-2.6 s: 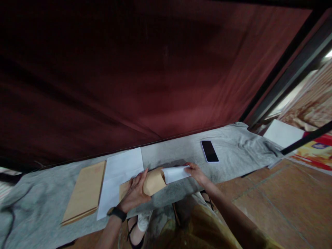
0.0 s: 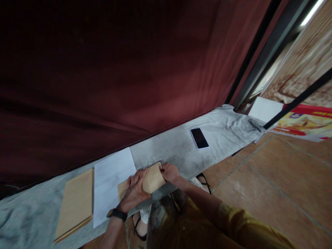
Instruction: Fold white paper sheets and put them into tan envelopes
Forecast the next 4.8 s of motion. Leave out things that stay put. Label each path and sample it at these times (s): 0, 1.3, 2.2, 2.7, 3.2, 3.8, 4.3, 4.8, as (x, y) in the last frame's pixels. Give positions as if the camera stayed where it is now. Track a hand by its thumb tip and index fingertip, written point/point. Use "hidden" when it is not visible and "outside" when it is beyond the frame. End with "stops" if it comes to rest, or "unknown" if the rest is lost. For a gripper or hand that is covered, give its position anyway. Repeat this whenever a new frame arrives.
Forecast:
tan envelope: (141, 183) (141, 187) (143, 187) (158, 163) stops
left hand: (147, 194)/(146, 170) (160, 190)/(158, 175) (160, 188)/(163, 177) (152, 186)/(148, 180) (165, 180)/(161, 176) (159, 188)/(156, 180) (157, 182)/(159, 182) (168, 186)/(169, 177)

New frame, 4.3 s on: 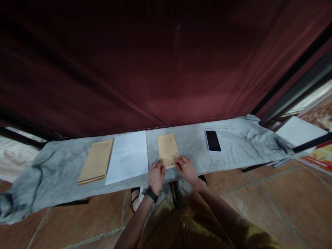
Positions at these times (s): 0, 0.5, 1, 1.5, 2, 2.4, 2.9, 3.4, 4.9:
tan envelope: (168, 150) (167, 149) (168, 150) (168, 150) (166, 141) (170, 147) (172, 150) stops
left hand: (163, 167)/(164, 168) (172, 174)/(174, 166) (165, 177)/(166, 168) (164, 166)/(159, 157) (173, 157)/(167, 150) (174, 166)/(171, 163) (172, 165)/(168, 160) (167, 166)/(164, 160) (180, 177)/(179, 166)
right hand: (177, 165)/(175, 164) (176, 165)/(173, 165) (173, 178)/(170, 168) (174, 175)/(169, 167) (178, 161)/(174, 160) (177, 163)/(178, 165) (184, 162)/(184, 159) (174, 174)/(171, 165) (174, 142)/(173, 136)

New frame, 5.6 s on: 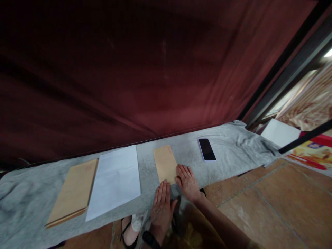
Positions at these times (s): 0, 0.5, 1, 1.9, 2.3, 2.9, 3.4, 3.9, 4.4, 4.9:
tan envelope: (166, 164) (165, 163) (183, 152) (185, 154) stops
left hand: (173, 199)/(170, 185) (168, 195)/(164, 184) (176, 181)/(174, 172) (185, 168)/(180, 165) (183, 169)/(179, 164) (187, 177)/(190, 169) (193, 183)/(193, 171) (193, 185)/(190, 172) (195, 186)/(191, 172) (195, 189)/(189, 175)
right hand: (178, 178)/(176, 168) (178, 175)/(176, 170) (194, 164)/(195, 160) (198, 163)/(197, 159) (197, 164)/(196, 160) (200, 164)/(197, 160) (199, 167)/(196, 162) (195, 178)/(190, 170) (196, 177)/(193, 168) (193, 180)/(188, 172)

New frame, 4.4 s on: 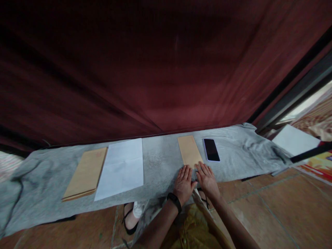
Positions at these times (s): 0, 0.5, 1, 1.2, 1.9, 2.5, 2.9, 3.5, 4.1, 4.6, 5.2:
white paper sheet: (122, 166) (122, 166) (122, 166) (122, 166) (122, 166) (126, 167) (152, 167) (158, 167) (157, 167) (157, 165) (152, 142)
left hand: (196, 183)/(193, 170) (196, 186)/(190, 172) (131, 181)/(124, 172) (116, 188)/(106, 181) (117, 192)/(106, 185) (111, 196)/(104, 186) (132, 180)/(129, 174) (146, 174)/(141, 167) (145, 166)/(141, 164) (144, 162)/(142, 162) (136, 147)/(135, 148)
right hand: (198, 175)/(195, 166) (195, 177)/(190, 170) (192, 176)/(189, 168) (179, 173)/(175, 168) (143, 165)/(141, 163) (145, 164)/(142, 164) (170, 165)/(170, 166) (176, 167)/(175, 161) (175, 166)/(174, 160) unknown

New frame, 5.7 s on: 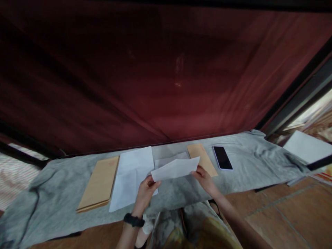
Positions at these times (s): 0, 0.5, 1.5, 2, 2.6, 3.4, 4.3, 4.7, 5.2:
left hand: (162, 181)/(160, 177) (157, 191)/(158, 181) (155, 188)/(156, 180) (164, 185)/(162, 186) (165, 183)/(162, 185) (162, 186)/(160, 180) (181, 202)/(176, 188) (174, 204)/(169, 191) (173, 195)/(171, 183)
right hand: (192, 171)/(190, 172) (194, 181)/(195, 184) (195, 177)/(195, 180) (195, 176)/(195, 178) (195, 178)/(194, 177) (180, 187)/(177, 179) (187, 197)/(183, 186) (196, 195)/(191, 184) (179, 192)/(176, 182)

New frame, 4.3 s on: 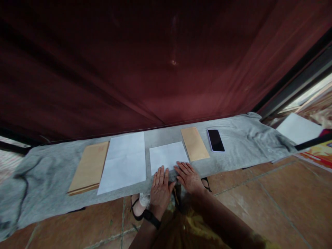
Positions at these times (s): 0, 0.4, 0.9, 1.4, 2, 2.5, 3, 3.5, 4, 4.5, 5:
white paper sheet: (169, 158) (169, 157) (168, 157) (168, 157) (165, 161) (165, 166) (168, 163) (167, 155) stops
left hand: (173, 182)/(168, 170) (166, 184)/(161, 173) (165, 176)/(163, 166) (155, 167)/(149, 161) (164, 184)/(162, 175) (157, 172)/(154, 161) (154, 180)/(161, 168) (157, 163)/(154, 155) (157, 160)/(154, 153) (166, 166)/(167, 158) (170, 173)/(170, 162)
right hand: (178, 177)/(174, 168) (187, 176)/(183, 166) (171, 174)/(168, 165) (170, 175)/(168, 165) (176, 168)/(168, 162) (178, 167)/(174, 165) (183, 167)/(176, 161) (180, 159)/(181, 151) (178, 159)/(175, 151) (175, 165)/(169, 158) (165, 158)/(162, 152)

